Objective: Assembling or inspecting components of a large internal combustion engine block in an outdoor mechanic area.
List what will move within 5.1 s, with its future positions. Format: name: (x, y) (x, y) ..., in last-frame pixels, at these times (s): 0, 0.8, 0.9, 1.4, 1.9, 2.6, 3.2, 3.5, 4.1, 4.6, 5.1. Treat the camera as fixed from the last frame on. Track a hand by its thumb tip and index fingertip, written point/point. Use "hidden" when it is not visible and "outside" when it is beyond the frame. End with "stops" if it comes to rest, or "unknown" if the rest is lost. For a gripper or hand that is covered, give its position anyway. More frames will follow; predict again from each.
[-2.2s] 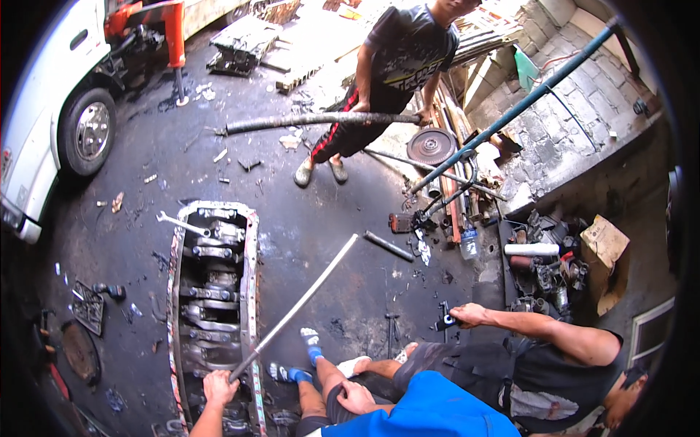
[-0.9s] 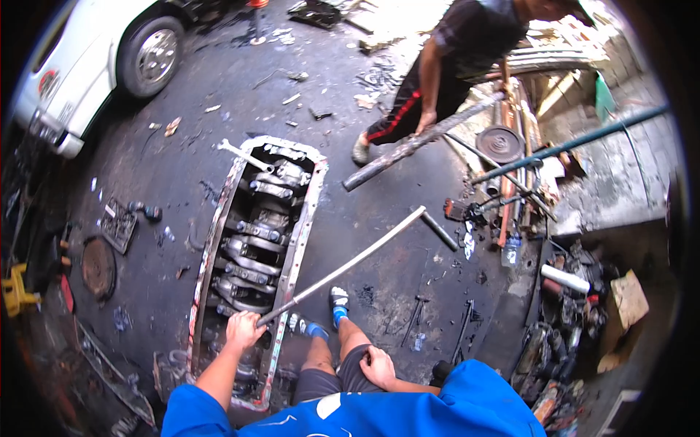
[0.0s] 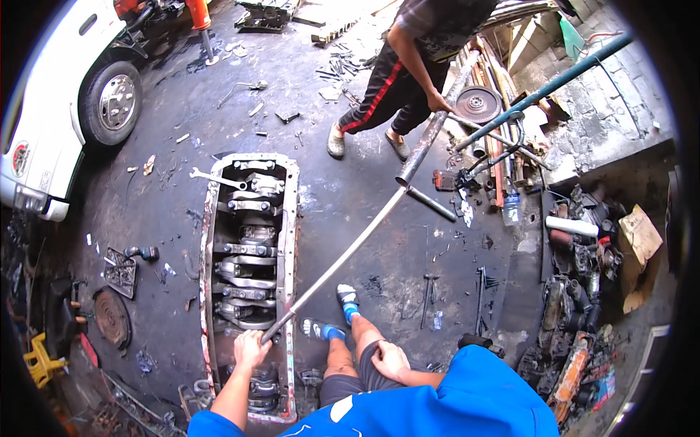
long silver breaker bar with socket: (337, 265) (341, 269) (340, 269) (341, 286) (333, 290) (303, 312) (300, 312) (300, 312) (291, 310) (289, 305) (287, 304)
long rusty metal pipe: (437, 122) (437, 122) (437, 122) (382, 180) (430, 185) (393, 223) (394, 210) (353, 213) (337, 197) (331, 195) (327, 191)
left hand: (270, 344)/(263, 337) (274, 341)/(266, 335) (275, 343)/(267, 337) (275, 349)/(266, 341) (276, 346)/(265, 339) (264, 327)/(258, 332) (247, 325)/(246, 332) (246, 327)/(245, 333) (241, 328)/(242, 332) stops
right hand: (377, 355)/(378, 350) (327, 274)/(327, 273) (324, 274)/(325, 274) (359, 281)/(359, 279) (369, 225)/(372, 227) (327, 272)/(332, 274) (331, 276)/(337, 272) (336, 310)/(336, 305) (299, 339)/(292, 337) (319, 297)/(314, 298) (331, 309)/(328, 308)

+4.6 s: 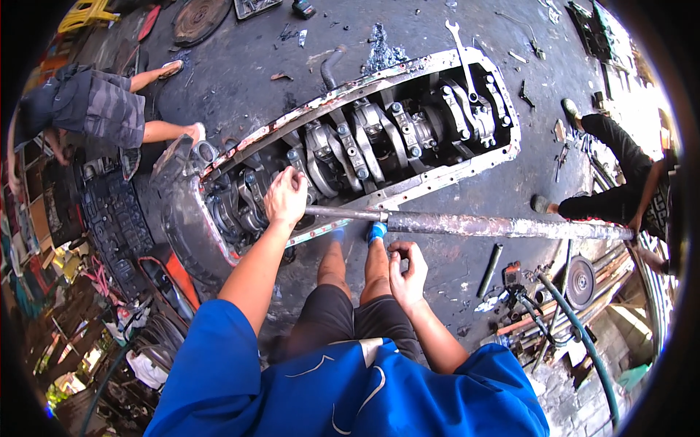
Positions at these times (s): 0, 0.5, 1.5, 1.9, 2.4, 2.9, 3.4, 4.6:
long silver breaker bar with socket: (364, 215) (365, 213) (367, 198) (368, 197) (368, 194) (357, 182) (337, 172) (312, 164)
long rusty metal pipe: (511, 227) (515, 220) (519, 176) (523, 170) (530, 160) (515, 110) (445, 43) outside
left hand: (301, 174)/(296, 180) (301, 173)/(294, 178) (296, 171)/(291, 177) (298, 174)/(292, 181) (300, 172)/(294, 180) (289, 177)/(289, 187) (276, 189)/(280, 196) (278, 194)/(286, 200)
right hand: (398, 253)/(395, 250) (387, 265)/(387, 261) (470, 191)/(467, 190) (430, 219)/(437, 209) (461, 167)/(462, 167) (442, 132)/(452, 140) (403, 191)/(401, 183) (408, 273)/(413, 266)

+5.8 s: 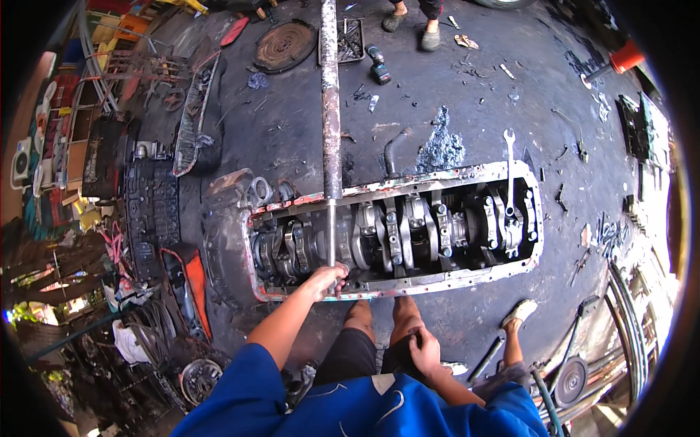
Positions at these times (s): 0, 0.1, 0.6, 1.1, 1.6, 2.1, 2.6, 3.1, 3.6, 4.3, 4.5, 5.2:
long silver breaker bar with socket: (331, 224) (331, 225) (304, 292) (294, 348) (306, 378) (347, 367) (382, 341) (392, 335) (396, 336) (394, 331) (396, 327) (414, 312)
long rusty metal pipe: (330, 98) (332, 98) (335, 148) (381, 244) (433, 318) (507, 360) (504, 356) (506, 371) (498, 386) (494, 394) (497, 389) (532, 351)
left hand: (346, 274)/(347, 272) (343, 276)/(343, 276) (308, 328)/(307, 331) (270, 380)/(268, 373) (242, 395)/(243, 383) (259, 360)/(264, 346) (295, 321)/(304, 308) (316, 299)/(324, 288) (329, 286)/(332, 281) (332, 283)/(338, 274) stops
right hand: (412, 338)/(417, 336) (405, 320)/(409, 317) (298, 270)/(306, 261) (296, 323)/(295, 320) (334, 356)/(330, 363) (414, 359)/(408, 361) (465, 347)/(455, 354) (463, 357)/(455, 362) (452, 364)/(443, 358) (467, 372)/(462, 370) (473, 369)/(468, 366) (506, 336)/(501, 331)

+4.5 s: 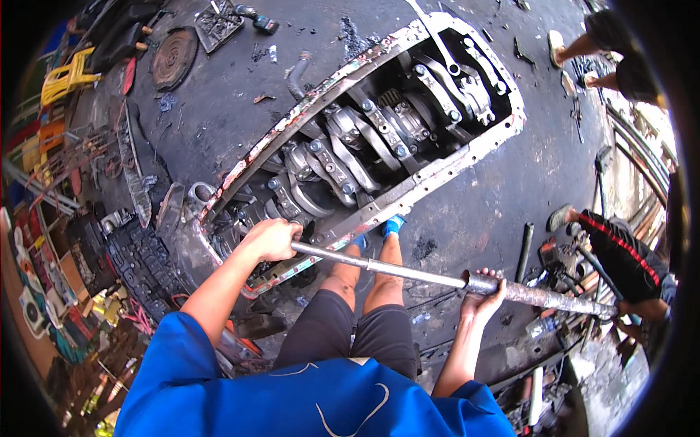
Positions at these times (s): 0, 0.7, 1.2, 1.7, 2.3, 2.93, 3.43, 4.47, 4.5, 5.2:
long silver breaker bar with socket: (385, 268) (396, 240) (401, 216) (393, 230) (315, 295) (275, 317) (342, 323) (327, 285) (328, 282) (387, 240)
long rusty metal pipe: (544, 298) (569, 234) (574, 179) (571, 205) (569, 284) (570, 215) stops
left hand: (291, 251)/(293, 239) (295, 250)/(296, 238) (298, 248)/(298, 232) (293, 256)/(295, 240) (170, 315)/(173, 301) (155, 323)/(160, 312) (277, 251)/(283, 248) (244, 217)/(258, 211) (244, 215)/(258, 208) (277, 211)/(274, 195)
right hand: (505, 279)/(498, 277) (527, 225)/(518, 220) (532, 173)/(519, 171) (529, 195)/(519, 192) (525, 265)/(519, 266) (354, 320)/(360, 303) (387, 374)/(394, 372) (391, 349)/(403, 347) (395, 345)/(406, 342) (472, 271)/(478, 270)

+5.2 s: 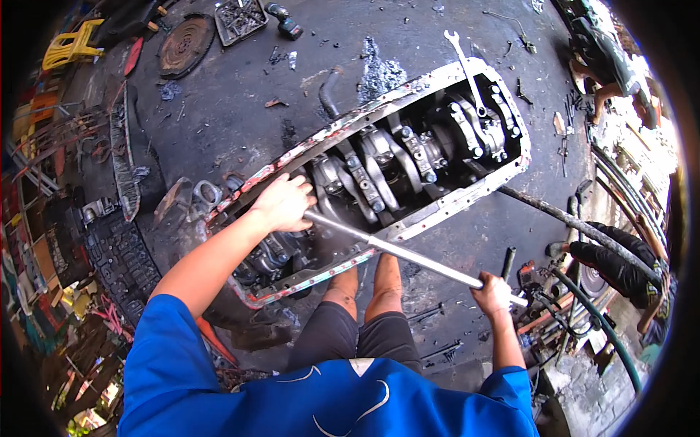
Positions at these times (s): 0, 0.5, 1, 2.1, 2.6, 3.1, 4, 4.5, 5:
long silver breaker bar with socket: (410, 256) (400, 269) (406, 270) (423, 263) (408, 269) (427, 244) (447, 209) (421, 259) (439, 238)
left hand: (306, 221)/(303, 204) (286, 226)/(290, 214) (286, 224)/(289, 214) (294, 208)/(294, 195) (280, 218)/(286, 210) (288, 212)/(289, 202) (288, 205)/(286, 192) (276, 205)/(277, 195) (281, 235)/(278, 224)
right hand: (476, 285)/(481, 284) (474, 258)/(499, 247) (426, 306)/(435, 301) (461, 258)/(451, 267) (475, 276)/(466, 288) (490, 244)/(483, 250) (489, 194)/(481, 204) (470, 258)/(461, 266) (484, 224)/(476, 234)

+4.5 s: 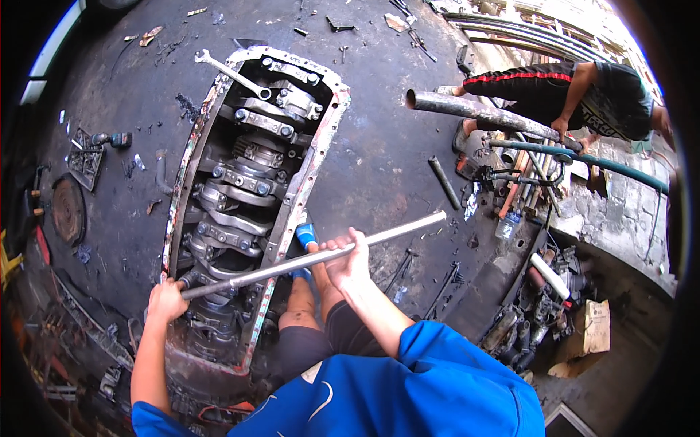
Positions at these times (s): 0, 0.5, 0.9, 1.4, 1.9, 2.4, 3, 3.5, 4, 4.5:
long silver breaker bar with socket: (312, 259) (312, 231) (306, 282) (319, 263) (325, 258) (322, 257) (302, 262) (282, 272) (272, 272) (261, 273)
long rusty metal pipe: (492, 115) (492, 115) (492, 115) (492, 115) (492, 115) (492, 115) (446, 217) (435, 223) (432, 219) (418, 219)
left hand: (184, 299)/(182, 290) (208, 315)/(201, 307) (196, 311)/(195, 301) (188, 302)/(181, 295) (192, 294)/(186, 279) (188, 295)/(181, 285) (186, 292)/(179, 275) (208, 294)/(193, 281) (177, 262)/(176, 270) (174, 268)/(173, 276)
right hand: (352, 226)/(349, 240) (329, 195)/(330, 209) (367, 245)/(366, 258) (348, 235)/(347, 249) (355, 231)/(352, 243) (348, 231)/(343, 239) (358, 283)/(345, 277) (413, 216)/(407, 221) (416, 217)/(406, 217) (329, 264)/(323, 261)

